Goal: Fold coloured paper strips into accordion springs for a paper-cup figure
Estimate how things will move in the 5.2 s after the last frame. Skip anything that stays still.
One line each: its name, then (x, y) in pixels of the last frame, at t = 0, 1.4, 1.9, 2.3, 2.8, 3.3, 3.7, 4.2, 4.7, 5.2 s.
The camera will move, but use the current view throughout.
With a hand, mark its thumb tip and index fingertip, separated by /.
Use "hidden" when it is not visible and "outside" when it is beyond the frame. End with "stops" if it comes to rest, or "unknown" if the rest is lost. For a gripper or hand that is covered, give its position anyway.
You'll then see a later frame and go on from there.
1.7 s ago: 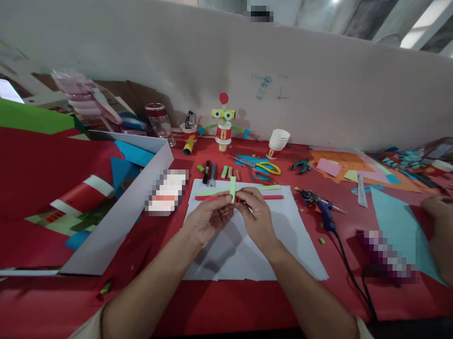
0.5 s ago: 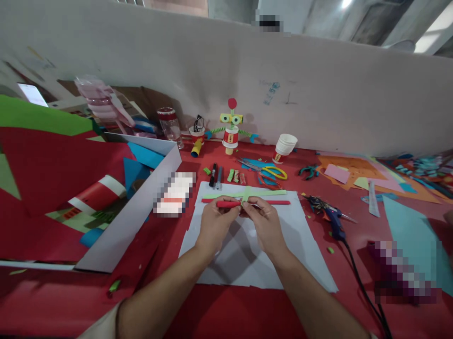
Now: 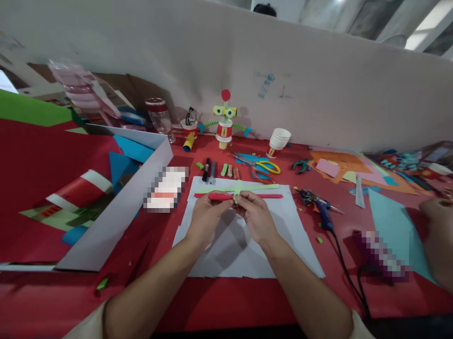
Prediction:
left hand: (235, 200)/(233, 198) (236, 200)/(228, 197) (235, 197)/(227, 190) (237, 198)/(233, 191) (235, 197)/(231, 195) (238, 201)/(234, 196) (236, 199)/(232, 195) (235, 200)/(234, 194) (234, 201)/(229, 197) (235, 201)/(230, 197)

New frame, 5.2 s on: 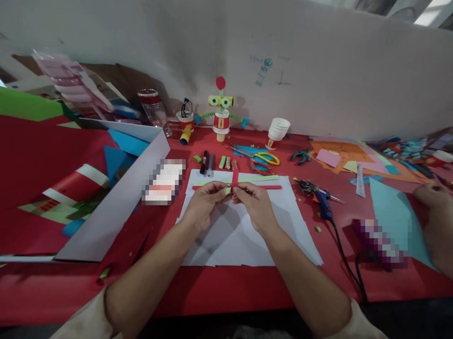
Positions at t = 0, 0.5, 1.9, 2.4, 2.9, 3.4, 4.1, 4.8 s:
left hand: (231, 191)/(227, 188) (233, 190)/(227, 190) (230, 184)/(227, 182) (232, 188)/(230, 188) (231, 192)/(226, 192) (232, 197)/(225, 187) (231, 197)/(218, 192) (230, 192)/(228, 184)
right hand: (233, 188)/(231, 190) (232, 190)/(230, 189) (234, 186)/(239, 191) (232, 190)/(237, 190) (229, 195)/(227, 192) (231, 196)/(227, 193) (229, 198)/(226, 193) (229, 193)/(227, 195)

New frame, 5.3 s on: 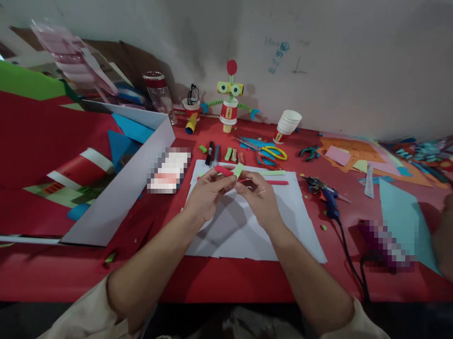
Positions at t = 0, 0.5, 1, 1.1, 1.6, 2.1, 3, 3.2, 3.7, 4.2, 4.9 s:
red and green folded paper spring: (234, 174) (237, 177) (234, 178) (234, 177) (238, 180) (236, 179) (235, 180) (236, 179) (239, 179) (239, 181) (241, 182)
right hand: (237, 184)/(237, 174) (243, 180)/(238, 180) (246, 179)/(240, 175) (243, 181)/(240, 174) (242, 181)/(240, 184) (240, 181)/(239, 183) (237, 186)/(237, 180) (240, 185)/(238, 180) (242, 182)/(241, 184) (244, 181)/(244, 182) (240, 183)/(238, 184)

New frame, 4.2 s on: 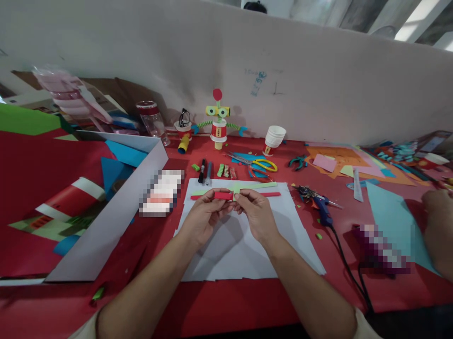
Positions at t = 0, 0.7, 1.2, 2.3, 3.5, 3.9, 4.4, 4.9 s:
right hand: (235, 196)/(235, 197) (232, 199)/(230, 199) (235, 195)/(234, 192) (232, 195)/(234, 200) (237, 199)/(237, 190) (226, 205)/(233, 193) (235, 197)/(231, 195) (233, 198)/(229, 197)

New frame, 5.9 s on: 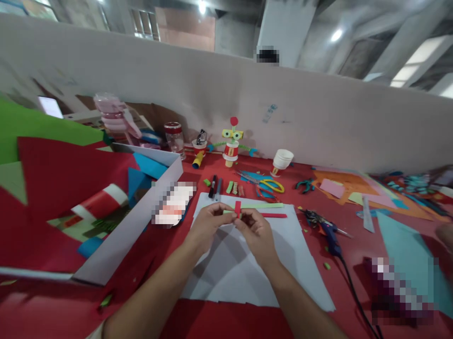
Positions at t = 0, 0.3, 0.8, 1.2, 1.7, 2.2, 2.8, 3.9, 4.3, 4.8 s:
right hand: (236, 220)/(237, 214) (238, 219)/(238, 217) (245, 214)/(243, 212) (243, 215)/(241, 214) (239, 217)/(240, 216) (243, 216)/(245, 216) (238, 221)/(238, 217) (240, 217)/(240, 217) stops

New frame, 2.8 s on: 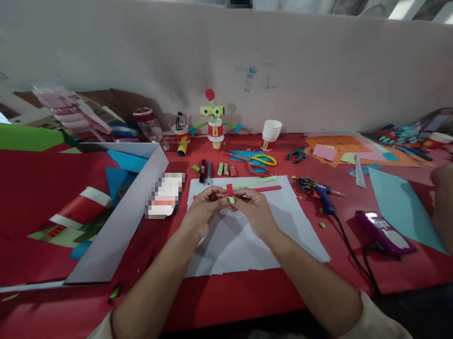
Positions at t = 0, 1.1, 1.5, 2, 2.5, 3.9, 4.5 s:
left hand: (231, 199)/(224, 193) (231, 194)/(229, 195) (230, 195)/(228, 198) (226, 190)/(230, 196) (233, 198)/(226, 197) (227, 191)/(225, 194) (229, 193)/(227, 195)

